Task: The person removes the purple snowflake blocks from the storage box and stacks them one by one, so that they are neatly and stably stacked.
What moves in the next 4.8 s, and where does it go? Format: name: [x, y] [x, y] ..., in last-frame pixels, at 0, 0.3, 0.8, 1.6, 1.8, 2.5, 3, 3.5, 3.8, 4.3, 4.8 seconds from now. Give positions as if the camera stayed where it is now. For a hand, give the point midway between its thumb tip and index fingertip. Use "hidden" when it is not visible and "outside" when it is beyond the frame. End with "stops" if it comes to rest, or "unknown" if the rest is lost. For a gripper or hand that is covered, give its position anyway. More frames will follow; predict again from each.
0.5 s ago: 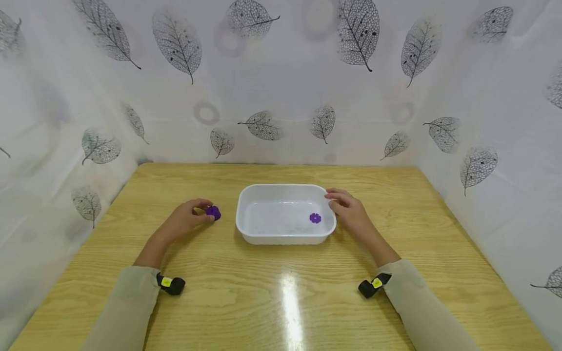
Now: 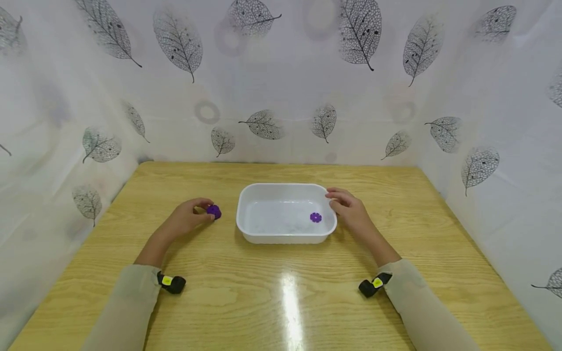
purple snowflake block: [315, 217] [315, 217] [315, 217] [315, 217] [315, 217] [315, 217] [315, 219] [315, 217] [314, 217] [316, 213] [307, 197]
left hand: [212, 210] [212, 205] [247, 194] [311, 209] [314, 211] [315, 215] [315, 220] [315, 219] [315, 219] [316, 215] [309, 200]

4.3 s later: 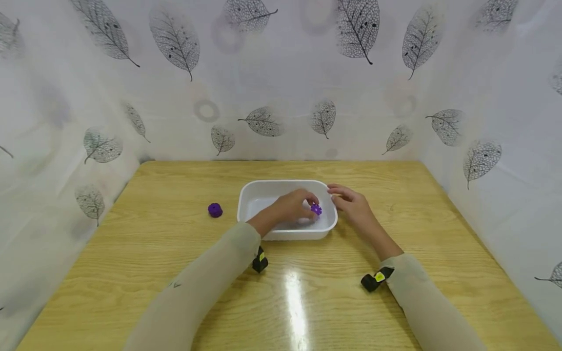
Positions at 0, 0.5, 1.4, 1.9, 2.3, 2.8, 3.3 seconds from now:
purple snowflake block: [316, 210] [307, 194] [257, 187] [233, 188] [216, 194] [213, 203] [213, 205]
left hand: [317, 212] [309, 196] [258, 189] [233, 188] [217, 193] [213, 203] [214, 206]

